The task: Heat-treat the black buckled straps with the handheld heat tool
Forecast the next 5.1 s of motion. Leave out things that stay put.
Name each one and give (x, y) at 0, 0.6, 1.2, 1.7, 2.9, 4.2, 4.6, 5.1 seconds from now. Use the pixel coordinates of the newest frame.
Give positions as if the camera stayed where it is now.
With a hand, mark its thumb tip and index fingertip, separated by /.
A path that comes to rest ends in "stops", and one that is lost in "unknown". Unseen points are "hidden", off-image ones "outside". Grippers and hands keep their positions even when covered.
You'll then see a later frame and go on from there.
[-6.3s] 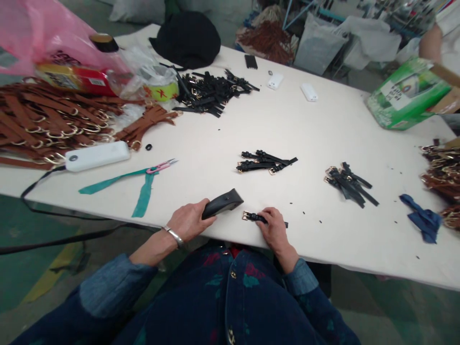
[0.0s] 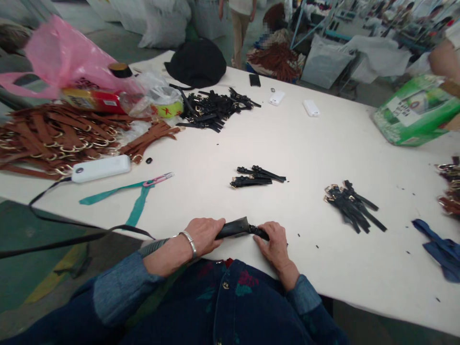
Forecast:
black handheld heat tool: (230, 229) (228, 227) (230, 228) (224, 220) (221, 227) (242, 243) (250, 242) (247, 241)
left hand: (222, 240)/(220, 229) (220, 238)/(219, 229) (219, 239)/(219, 230) (217, 231)/(214, 223) (213, 240)/(211, 230) (232, 256)/(231, 247) (239, 253)/(239, 245) (238, 253)/(235, 245)
right hand: (256, 235)/(258, 227) (257, 235)/(257, 229) (258, 235)/(258, 229) (258, 235)/(259, 229) (263, 238)/(261, 237) (267, 245)/(262, 235) (268, 243)/(263, 235) (269, 243)/(264, 236)

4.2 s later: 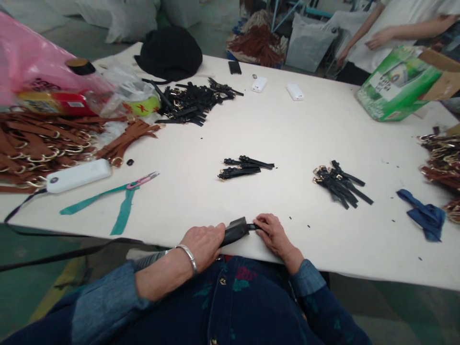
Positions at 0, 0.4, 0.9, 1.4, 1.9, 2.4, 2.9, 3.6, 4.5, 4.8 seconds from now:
black handheld heat tool: (232, 232) (239, 230) (236, 229) (244, 228) (246, 230) (223, 229) (233, 228) (247, 225) (249, 230) (230, 230)
left hand: (223, 245)/(221, 237) (229, 241)/(229, 234) (228, 241)/(225, 234) (234, 239)/(235, 232) (235, 240)/(236, 232) (215, 240)/(213, 231) (224, 240)/(221, 231) (238, 233)/(235, 226) (237, 239)/(236, 232) (223, 242)/(221, 233)

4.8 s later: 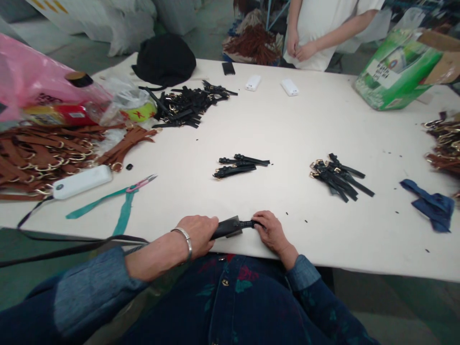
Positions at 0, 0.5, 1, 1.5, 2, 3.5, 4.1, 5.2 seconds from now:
black handheld heat tool: (224, 228) (239, 225) (213, 231) (211, 233) (212, 232) (202, 227) (204, 235) (200, 244)
black buckled strap: (253, 224) (256, 222) (252, 224) (253, 224) (254, 225) (341, 167) (361, 174) (361, 174)
black buckled strap: hidden hidden hidden hidden hidden hidden (235, 178) (244, 233)
small bunch of black buckled straps: (239, 166) (239, 166) (239, 166) (239, 166) (239, 166) (239, 166) (230, 181) (239, 191)
left hand: (215, 239)/(215, 231) (228, 236)/(228, 228) (205, 243)/(201, 235) (203, 245)/(201, 237) (203, 244)/(201, 236) (193, 241)/(190, 234) (195, 250)/(194, 238) (192, 260)/(187, 253)
right hand: (257, 226)/(252, 221) (257, 226)/(252, 221) (254, 230)/(250, 221) (248, 230)/(245, 220) (247, 229)/(245, 223) (303, 167)/(304, 157) (248, 177)/(239, 171) (240, 239)/(238, 228)

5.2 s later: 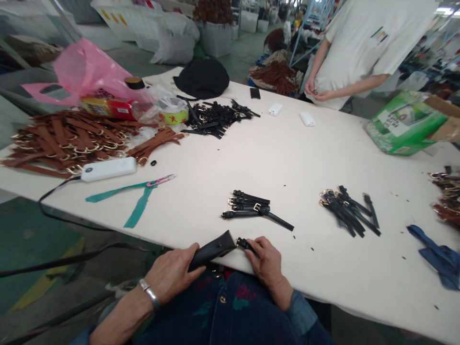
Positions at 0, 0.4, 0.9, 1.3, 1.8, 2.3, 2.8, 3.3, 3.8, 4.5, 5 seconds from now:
black handheld heat tool: (212, 250) (221, 258) (224, 258) (231, 253) (231, 252) (232, 253) (238, 250) (239, 249) (239, 247) (234, 247) (239, 245)
black buckled strap: (253, 248) (261, 251) (266, 253) (269, 254) stops
left hand: (203, 266)/(198, 258) (212, 274)/(207, 264) (217, 273)/(212, 263) (227, 266)/(220, 256) (225, 265)/(219, 255) (223, 265)/(219, 255) (227, 263)/(225, 252) (228, 261)/(227, 250) (229, 258)/(228, 248) stops
right hand: (249, 254)/(248, 241) (252, 255)/(252, 244) (258, 255)/(256, 248) (261, 256)/(257, 248) (259, 253)/(255, 247) (257, 251)/(256, 253) (257, 245)/(255, 246) (259, 243)/(257, 245) (259, 242)/(257, 244) (261, 246)/(258, 242) (263, 253)/(260, 246)

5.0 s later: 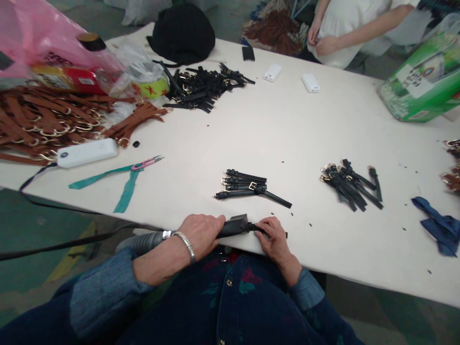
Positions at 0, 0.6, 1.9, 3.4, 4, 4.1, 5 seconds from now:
black handheld heat tool: (231, 226) (230, 224) (231, 223) (222, 233) (232, 229) (230, 232) (244, 229)
left hand: (218, 239)/(219, 228) (219, 235)/(219, 226) (221, 236)/(217, 227) (214, 242)/(210, 236) (225, 240)/(221, 232) (223, 243)/(218, 234) (236, 239)/(231, 230)

